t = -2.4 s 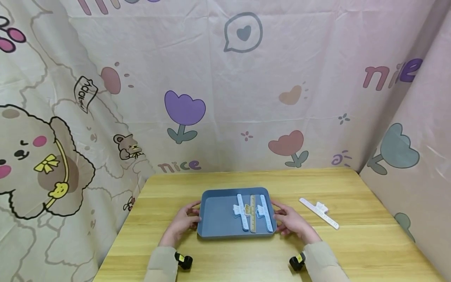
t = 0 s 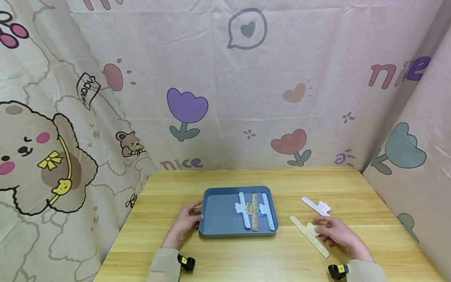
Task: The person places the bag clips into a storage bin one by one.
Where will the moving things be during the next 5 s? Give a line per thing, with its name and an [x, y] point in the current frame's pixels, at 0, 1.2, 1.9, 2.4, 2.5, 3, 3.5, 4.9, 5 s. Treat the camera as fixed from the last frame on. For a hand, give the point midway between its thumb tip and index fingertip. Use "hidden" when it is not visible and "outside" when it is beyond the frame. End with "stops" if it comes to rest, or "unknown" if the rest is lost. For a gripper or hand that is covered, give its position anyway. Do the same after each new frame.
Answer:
translucent yellow bag clip: [309, 234] [305, 230] [295, 214] [281, 205] [277, 204] [258, 199] [240, 203] [209, 214] [210, 214]
right hand: [312, 227] [307, 225] [299, 212] [285, 204] [281, 203] [260, 197] [240, 199] [212, 212] [214, 211]

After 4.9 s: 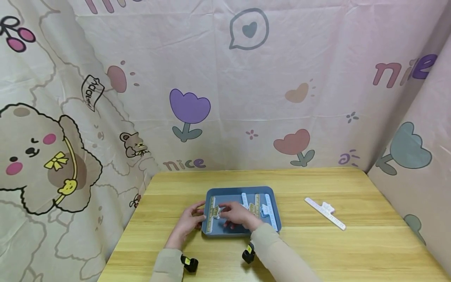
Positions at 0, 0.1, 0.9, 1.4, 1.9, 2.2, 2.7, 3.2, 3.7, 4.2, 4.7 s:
pale lilac bag clip: [326, 212] [326, 212] [326, 212] [326, 212] [326, 212] [326, 212] [320, 217] [316, 219] [316, 220] [315, 217] [306, 209]
right hand: [214, 212] [217, 211] [267, 197] [304, 194] [329, 196] [333, 203] [328, 209] [320, 214] [319, 216] [318, 214] [311, 207]

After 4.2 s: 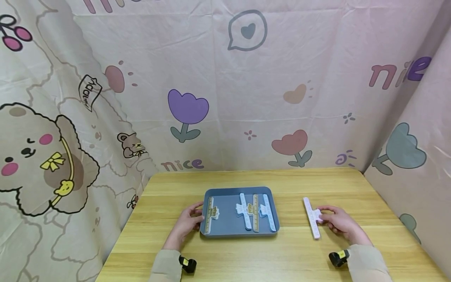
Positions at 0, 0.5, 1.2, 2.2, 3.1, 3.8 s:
pale lilac bag clip: [313, 217] [304, 208] [276, 203] [241, 207] [225, 215] [223, 215]
right hand: [316, 214] [309, 207] [280, 202] [242, 205] [224, 212] [224, 216]

